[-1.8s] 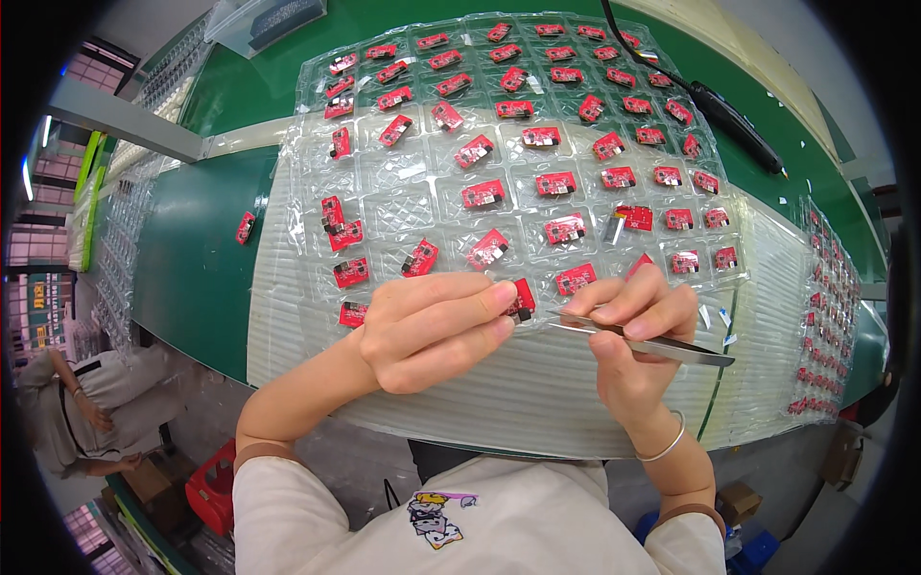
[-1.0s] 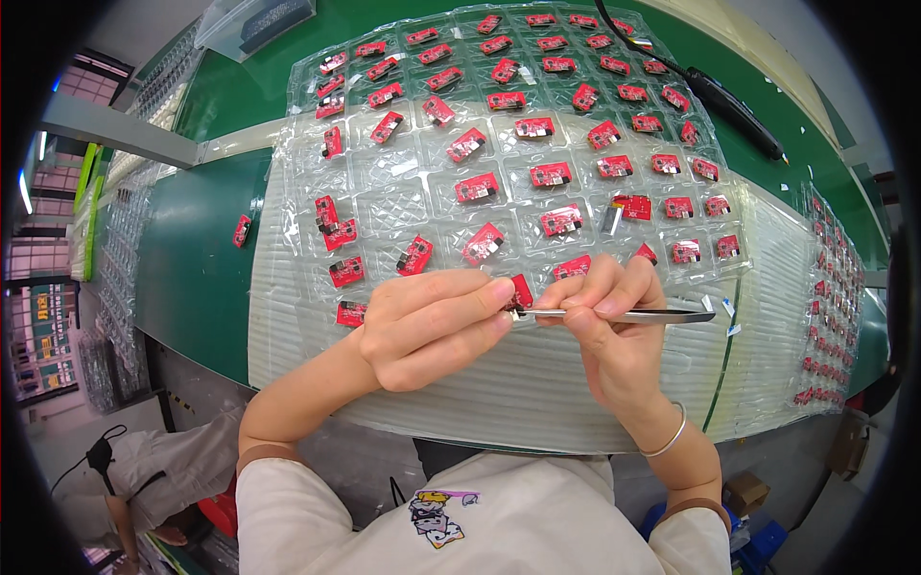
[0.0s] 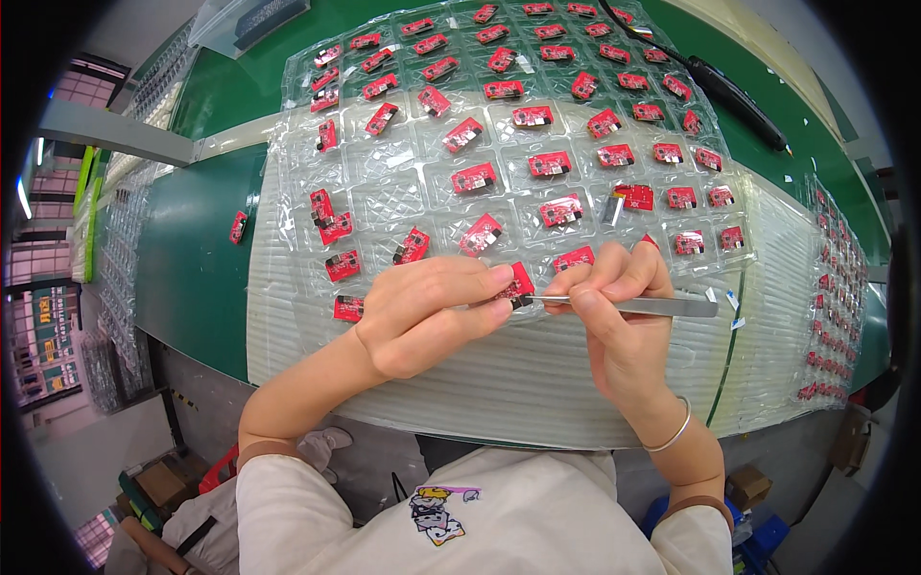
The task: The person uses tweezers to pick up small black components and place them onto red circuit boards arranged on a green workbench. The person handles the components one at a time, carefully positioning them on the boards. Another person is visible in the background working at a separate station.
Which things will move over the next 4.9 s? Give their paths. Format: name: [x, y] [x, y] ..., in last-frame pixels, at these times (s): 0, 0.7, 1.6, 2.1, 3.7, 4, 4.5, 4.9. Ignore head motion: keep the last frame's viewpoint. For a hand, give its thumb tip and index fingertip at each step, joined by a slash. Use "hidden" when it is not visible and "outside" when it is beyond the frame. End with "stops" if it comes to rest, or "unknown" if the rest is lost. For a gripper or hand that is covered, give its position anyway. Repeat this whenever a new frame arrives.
metal tweezers: [636, 301] [633, 298] [656, 260] [655, 258] [630, 264] [632, 260] [616, 276] [646, 302]
red circuit board: [514, 286] [520, 281] [510, 256] [520, 249] [388, 156] stops
red circuit board: [412, 247] [412, 247] hidden hidden hidden hidden [459, 224] [500, 255]
left hand: [497, 309]/[498, 297] [503, 300]/[503, 288] [527, 265]/[522, 237] [523, 256]/[522, 230] [430, 237]/[432, 202] [428, 248]/[429, 229] [475, 238]/[484, 206] [499, 276]/[481, 250]

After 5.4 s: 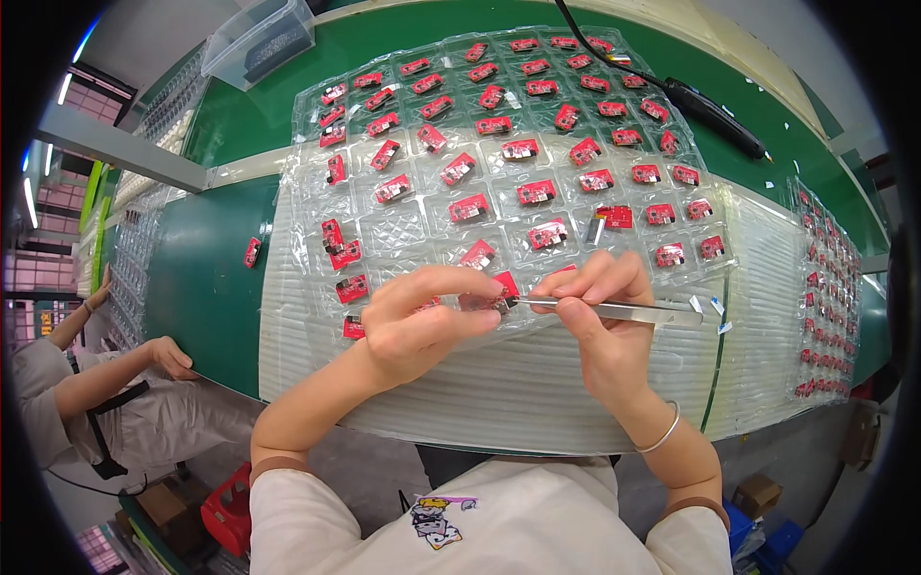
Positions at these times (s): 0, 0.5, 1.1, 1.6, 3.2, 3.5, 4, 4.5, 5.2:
metal tweezers: [613, 309] [609, 311] [615, 311] [613, 311] [619, 296] [616, 295] [617, 301] [610, 306] [600, 338]
red circuit board: [497, 292] [499, 292] [502, 294] [504, 296] [399, 228] stops
red circuit board: [423, 314] [423, 314] [423, 314] [423, 314] [423, 314] [425, 313] [495, 271] [501, 287] [507, 279]
left hand: [487, 316]/[489, 314] [486, 318]/[489, 312] [491, 318]/[486, 315] [492, 319]/[487, 317] [403, 251]/[396, 236] [417, 318]/[421, 296] [479, 288]/[479, 280] [487, 303]/[481, 299] [491, 300]/[488, 294]
right hand: [561, 306]/[592, 298] [552, 309]/[587, 304] [559, 305]/[600, 304] [556, 306]/[594, 304] [567, 289]/[600, 285] [567, 286]/[598, 285] [567, 293]/[599, 292] [557, 298]/[588, 295] [548, 344]/[591, 339]

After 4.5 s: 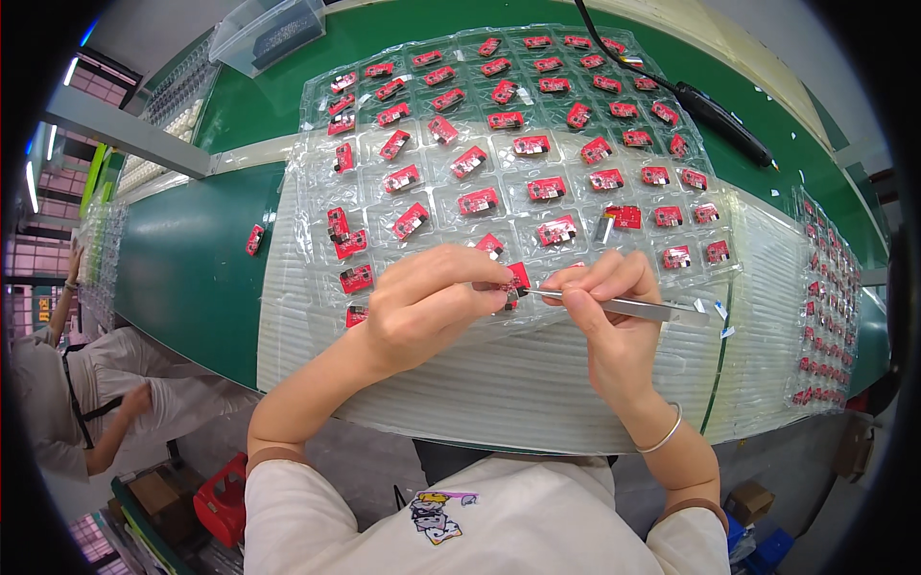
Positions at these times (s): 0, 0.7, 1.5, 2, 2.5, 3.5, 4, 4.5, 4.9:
metal tweezers: [619, 305] [610, 336] [622, 304] [622, 301] [620, 301] [611, 290] [614, 310] [579, 360] [596, 344]
red circuit board: [511, 282] [515, 274] [515, 287] [516, 289] [515, 290] [411, 254] [502, 290] [501, 296] [434, 262]
left hand: [495, 297]/[490, 293] [498, 295]/[496, 289] [503, 304]/[488, 304] [502, 299]/[494, 300] [512, 305]/[518, 290] [417, 261]/[413, 249] [493, 298]/[479, 295] [495, 308]/[478, 307] [434, 272]/[427, 257]
right hand: [566, 295]/[597, 293] [557, 341]/[600, 337] [566, 294]/[601, 296] [566, 292]/[600, 294] [564, 296]/[598, 293] [562, 288]/[586, 282] [551, 302]/[581, 300] [527, 327]/[553, 339] [536, 327]/[577, 329]

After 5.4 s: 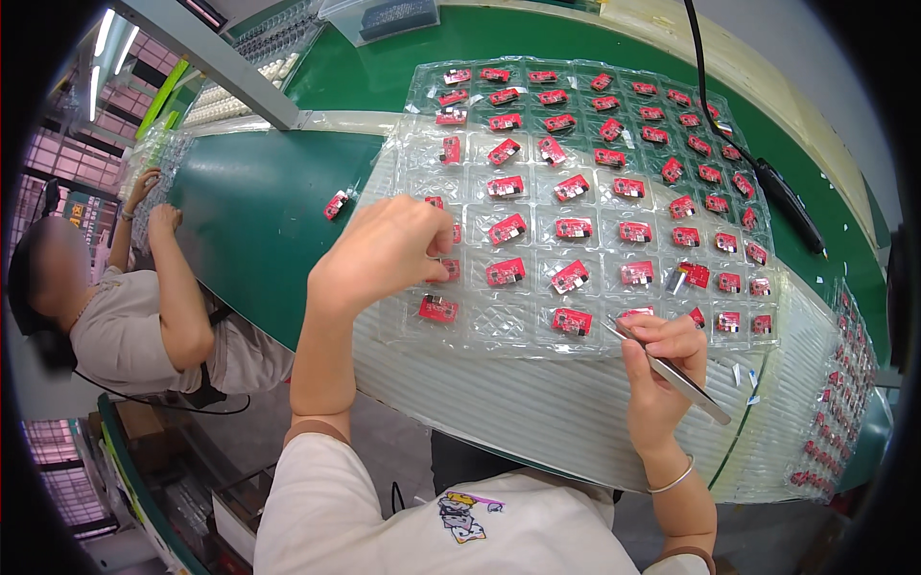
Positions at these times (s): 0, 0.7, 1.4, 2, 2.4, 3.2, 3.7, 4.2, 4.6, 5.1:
metal tweezers: [668, 372] [681, 361] [692, 353] [688, 361] [687, 356] [691, 353] stops
red circuit board: [445, 269] [335, 214] [602, 287] [605, 307] [601, 311] [602, 310] [602, 311] [604, 308] [605, 312] [498, 318]
left hand: [439, 259]/[435, 244] [343, 224]/[345, 204] [592, 299]/[602, 288] [582, 323]/[595, 317] [577, 330]/[588, 320] [582, 329]/[592, 322] [583, 328]/[591, 323] [584, 321]/[601, 314] [593, 325]/[608, 313] [486, 319]/[490, 296]
right hand: [619, 347]/[652, 348] [637, 337]/[666, 339] [656, 335]/[685, 335] [641, 341]/[676, 342] [647, 338]/[676, 343] [649, 334]/[680, 341] [647, 333]/[676, 342] [642, 334]/[673, 340] [647, 331]/[678, 333] [649, 329]/[678, 333]

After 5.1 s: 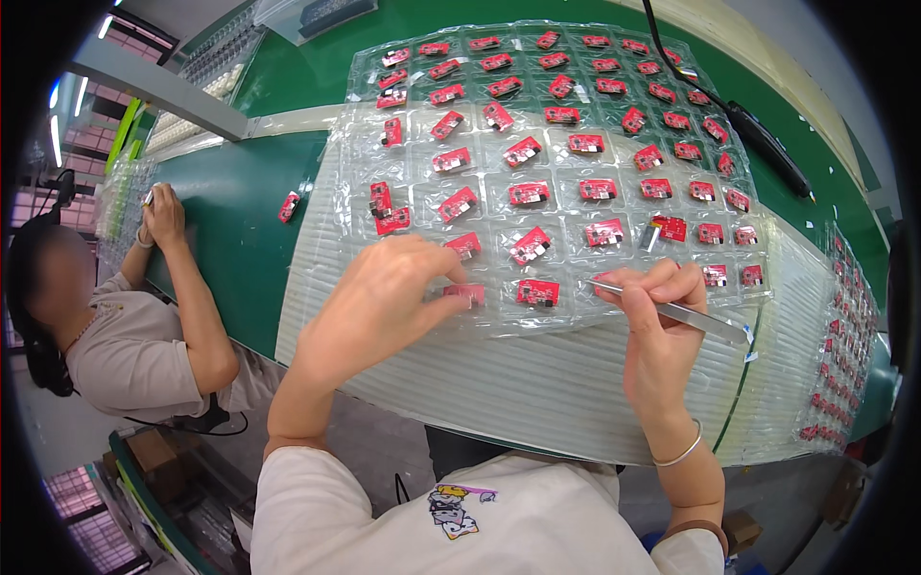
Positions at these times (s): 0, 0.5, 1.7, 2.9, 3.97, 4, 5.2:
metal tweezers: [672, 310] [679, 307] [689, 284] [687, 297] [681, 334] [681, 336] [694, 302]
red circuit board: [394, 295] [386, 297] hidden [560, 243] [584, 270] [584, 270] hidden
left hand: [449, 300]/[448, 275] [390, 305]/[399, 270] [195, 97]/[201, 103] [575, 251]/[580, 229] [563, 287]/[562, 283] [562, 288]/[562, 283] [271, 18]/[221, 51]
right hand: [623, 292]/[656, 294] [635, 282]/[662, 291] [671, 259]/[682, 268] [660, 272]/[674, 279] [629, 316]/[671, 314] [627, 317]/[669, 316] [662, 274]/[683, 283]

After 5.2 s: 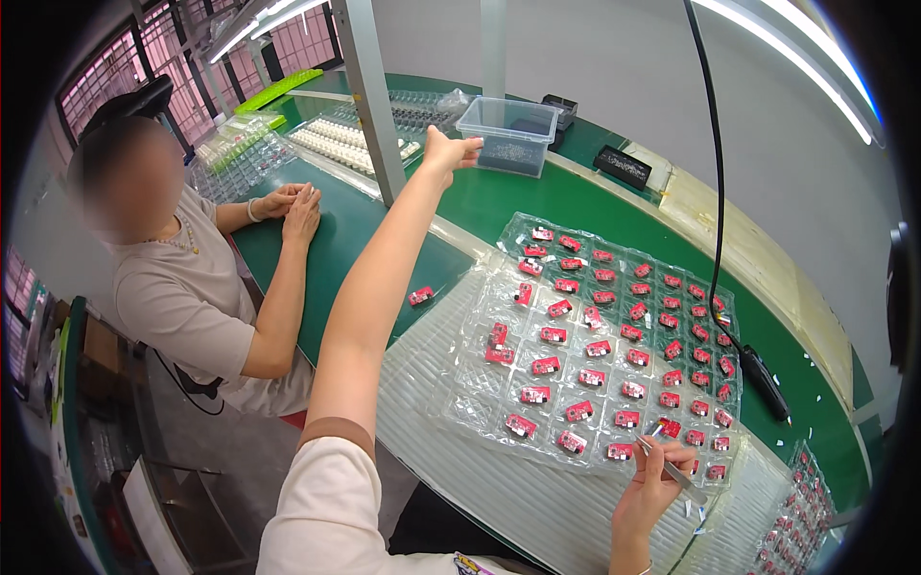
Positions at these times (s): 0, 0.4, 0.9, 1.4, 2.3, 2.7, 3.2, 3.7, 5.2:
red circuit board: hidden hidden [499, 223] [599, 296] hidden hidden hidden hidden [615, 436]
left hand: [482, 141]/[427, 129] [501, 163]/[462, 137] [509, 230]/[491, 186] [601, 304]/[606, 287] [597, 505]/[608, 499] [596, 505]/[608, 499] [593, 506]/[608, 501] [605, 482]/[616, 474] [597, 444]/[605, 438]
right hand: [656, 447]/[667, 457] [657, 446]/[668, 456] [659, 447]/[670, 456] [666, 444]/[672, 455] [666, 441]/[669, 451] [662, 441]/[666, 452] [660, 443]/[665, 452] [660, 442]/[665, 451] [637, 461]/[662, 466]

